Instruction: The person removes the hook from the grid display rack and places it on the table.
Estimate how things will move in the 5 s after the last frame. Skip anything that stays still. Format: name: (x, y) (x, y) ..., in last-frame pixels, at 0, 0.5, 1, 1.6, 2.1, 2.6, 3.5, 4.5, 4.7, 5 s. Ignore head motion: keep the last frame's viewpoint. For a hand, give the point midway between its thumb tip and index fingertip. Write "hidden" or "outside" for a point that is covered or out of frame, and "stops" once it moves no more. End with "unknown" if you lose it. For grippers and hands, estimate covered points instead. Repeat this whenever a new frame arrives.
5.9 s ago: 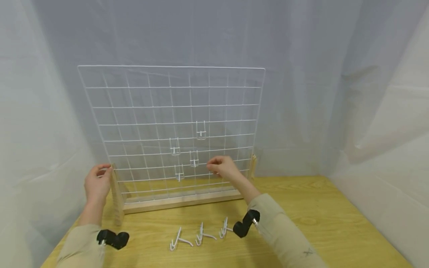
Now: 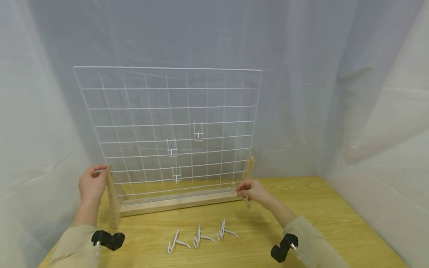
white metal hook: (235, 189) (240, 194) (244, 201) (246, 210) (247, 218) (246, 224) stops
right hand: (231, 190) (238, 195) (242, 201) (245, 210) (246, 217) (245, 223) (245, 224) (245, 222) (245, 218) (245, 212)

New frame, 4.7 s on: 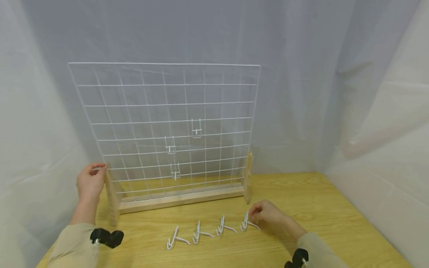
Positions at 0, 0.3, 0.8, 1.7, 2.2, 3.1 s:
right hand: (244, 214) (244, 208) (237, 198) (218, 188) (208, 183) (192, 173)

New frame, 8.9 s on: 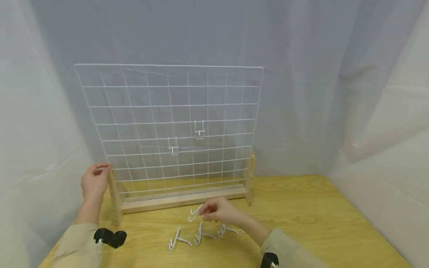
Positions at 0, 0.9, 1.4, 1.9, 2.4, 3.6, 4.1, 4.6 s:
white metal hook: (196, 213) (183, 242) (180, 255) (180, 257) stops
right hand: (196, 215) (186, 241) (183, 253) (183, 257) (184, 257) (192, 233) (195, 212) (199, 192)

